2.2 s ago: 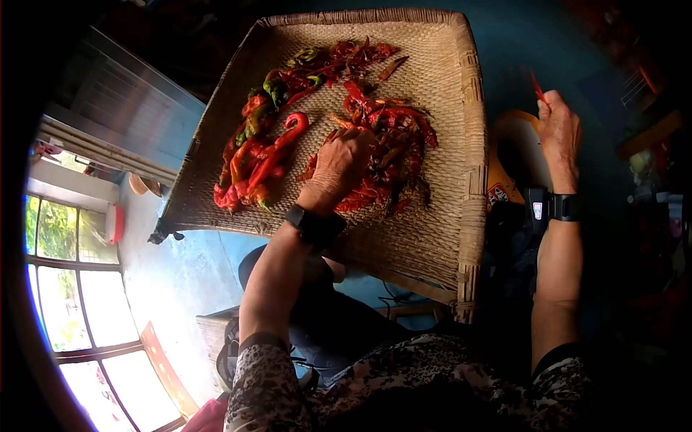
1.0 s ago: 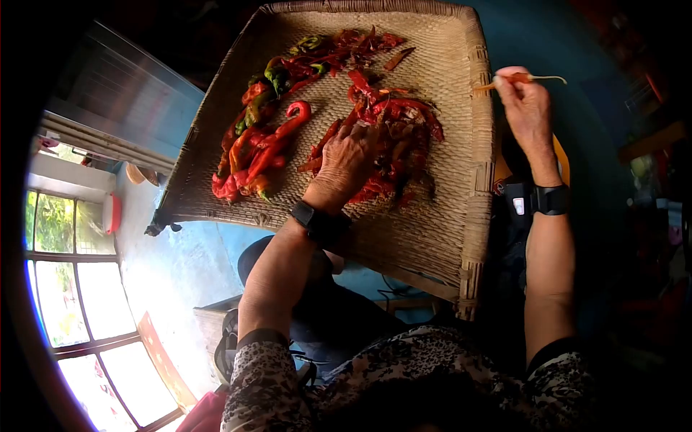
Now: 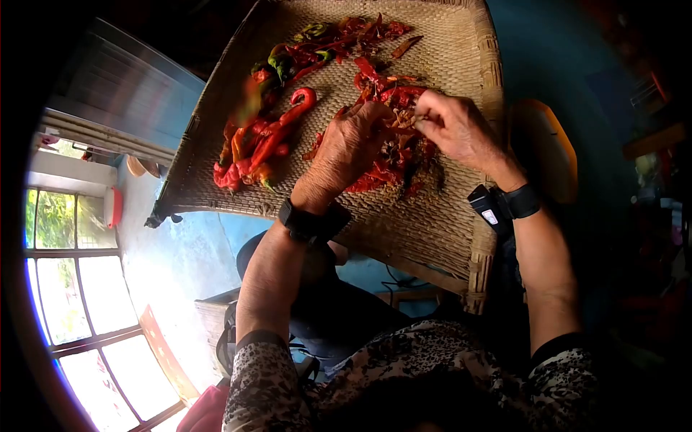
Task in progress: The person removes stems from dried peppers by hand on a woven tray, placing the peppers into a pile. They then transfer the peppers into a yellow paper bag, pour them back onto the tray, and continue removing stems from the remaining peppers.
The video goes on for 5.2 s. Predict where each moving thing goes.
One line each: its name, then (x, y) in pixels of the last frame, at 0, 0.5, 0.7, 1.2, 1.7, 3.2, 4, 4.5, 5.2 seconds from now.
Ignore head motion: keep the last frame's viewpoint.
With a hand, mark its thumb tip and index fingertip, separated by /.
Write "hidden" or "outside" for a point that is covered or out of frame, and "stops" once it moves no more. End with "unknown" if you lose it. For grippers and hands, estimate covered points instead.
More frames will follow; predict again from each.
dried orange pepper: hidden hidden (443, 114) (465, 81) hidden hidden hidden hidden hidden
left hand: (385, 129)/(388, 113) (407, 143)/(403, 134) (403, 127)/(403, 121) (393, 123)/(394, 112) (393, 98)/(396, 87) (388, 110)/(388, 102) (400, 131)/(398, 124) (400, 121)/(402, 116) (337, 124)/(336, 119)
right hand: (420, 121)/(425, 113) (541, 90)/(547, 71) (446, 121)/(446, 104) (463, 86)/(476, 94) (507, 99)/(509, 82) (413, 126)/(409, 105) (553, 95)/(559, 89) (421, 121)/(428, 119) (480, 102)/(480, 89)

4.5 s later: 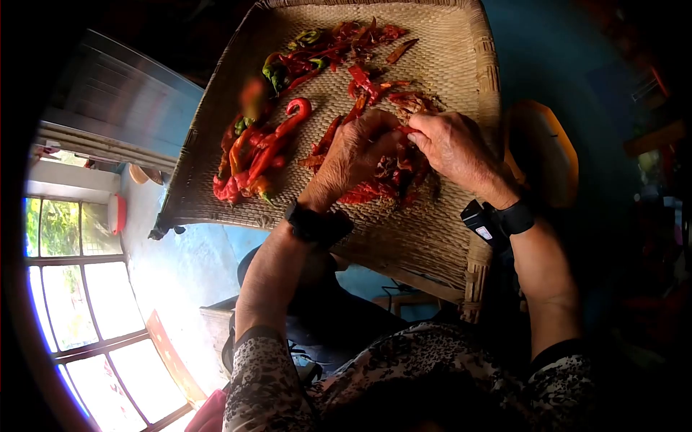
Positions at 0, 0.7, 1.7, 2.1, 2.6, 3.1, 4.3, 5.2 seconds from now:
dried orange-red pepper: hidden hidden hidden hidden (383, 126) (551, 106) hidden hidden
left hand: (393, 133)/(395, 127) (332, 134)/(331, 129) (367, 165)/(368, 131) (362, 160)/(363, 148) (375, 140)/(372, 136) (364, 133)/(363, 127) (297, 57)/(286, 48) (315, 63)/(312, 59)
right hand: (413, 132)/(421, 130) (475, 111)/(475, 97) (441, 86)/(451, 99) (512, 94)/(514, 77) (385, 138)/(407, 137) (554, 99)/(561, 95) (540, 112)/(541, 95) (478, 128)/(475, 115)

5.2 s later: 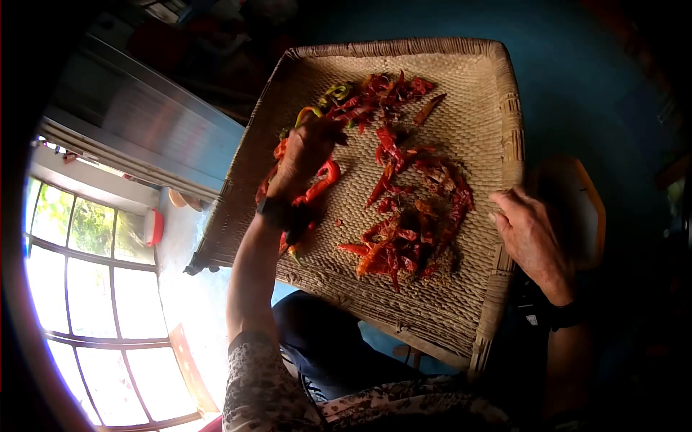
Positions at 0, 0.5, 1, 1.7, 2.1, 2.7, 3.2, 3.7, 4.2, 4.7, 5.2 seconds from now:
left hand: (340, 132)/(338, 126) (396, 99)/(382, 75) (408, 97)/(412, 92) (386, 117)/(376, 97) (385, 145)/(385, 142) (450, 104)/(440, 84) (445, 158)/(446, 149) (400, 237)/(406, 220) (401, 203)/(408, 190) (318, 144)/(319, 129) (319, 141)/(321, 144)
right hand: (494, 210)/(493, 196) (482, 224)/(477, 205) (467, 228)/(462, 206) (449, 237)/(453, 234) (449, 239)/(451, 232) (461, 247)/(457, 234) (450, 233)/(451, 230) (430, 242)/(430, 232) (398, 211)/(402, 198) (582, 153)/(587, 150) (508, 165)/(508, 141)

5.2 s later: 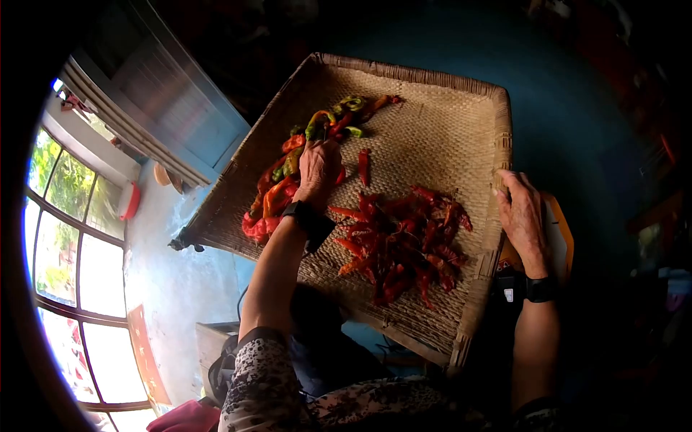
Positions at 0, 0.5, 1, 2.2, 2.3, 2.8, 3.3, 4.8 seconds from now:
left hand: (335, 143)/(335, 147) (330, 136)/(329, 138) (409, 233)/(419, 222) (429, 222)/(430, 204) (419, 222)/(420, 205) (367, 219)/(376, 205) (409, 213)/(412, 203) (408, 247)/(412, 226)
right hand: (499, 188)/(502, 169) (470, 187)/(471, 170) (433, 188)/(422, 186) (432, 203)/(429, 211) (434, 197)/(431, 204) (551, 169)/(539, 167) (407, 214)/(408, 202) (444, 198)/(445, 206)

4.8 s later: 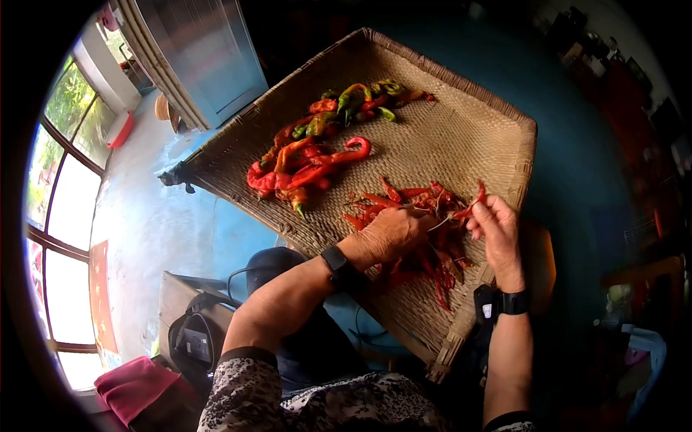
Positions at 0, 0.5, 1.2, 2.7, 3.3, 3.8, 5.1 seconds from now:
dried yellowish pepper: hidden hidden hidden (423, 181) (447, 195) (538, 196) hidden
left hand: (423, 238)/(432, 219) (417, 234)/(424, 231) (426, 249)/(430, 239) (429, 202)/(436, 197) (445, 219)/(448, 216) (437, 216)/(444, 212) (434, 264)/(450, 258)
right hand: (476, 200)/(472, 208) (513, 196)/(507, 195) (455, 235)/(454, 234) (461, 230)/(465, 230) (508, 206)/(514, 193) (526, 191)/(520, 194) (528, 216)/(529, 208)

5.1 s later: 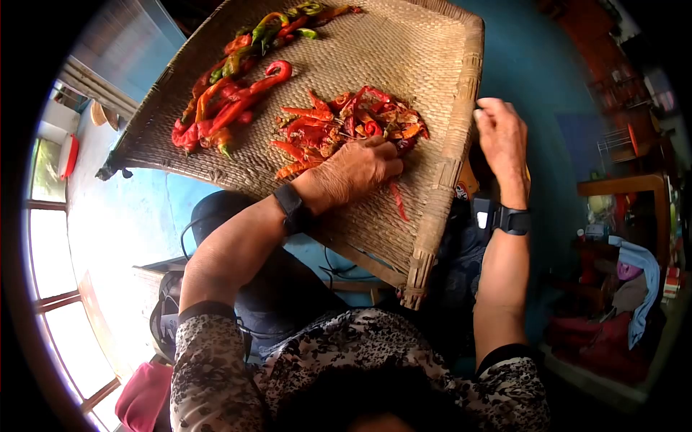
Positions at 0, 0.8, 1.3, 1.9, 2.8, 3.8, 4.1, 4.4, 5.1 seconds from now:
long thin dried red pepper: (397, 199) (486, 89) hidden hidden hidden hidden hidden hidden hidden
short dried red pepper: hidden hidden (377, 100) (516, 100) hidden hidden hidden hidden hidden
small dried orange-red pepper: hidden hidden hidden hidden (365, 103) (352, 79) (378, 90) (384, 107) hidden
left hand: (381, 174)/(398, 164) (358, 106)/(362, 104) (377, 121)/(380, 112) (361, 179)/(364, 158) (364, 107)/(369, 108) (344, 76)/(348, 76) (368, 93)/(373, 94) (392, 122)/(389, 117) (371, 111)/(370, 109)
right hand: (483, 106)/(482, 97) (459, 87)/(457, 88) (432, 117)/(435, 101) (516, 113)/(519, 117) (430, 91)/(429, 90) (494, 76)/(486, 85) (510, 92)/(493, 98) (391, 105)/(391, 116) (463, 80)/(459, 84)

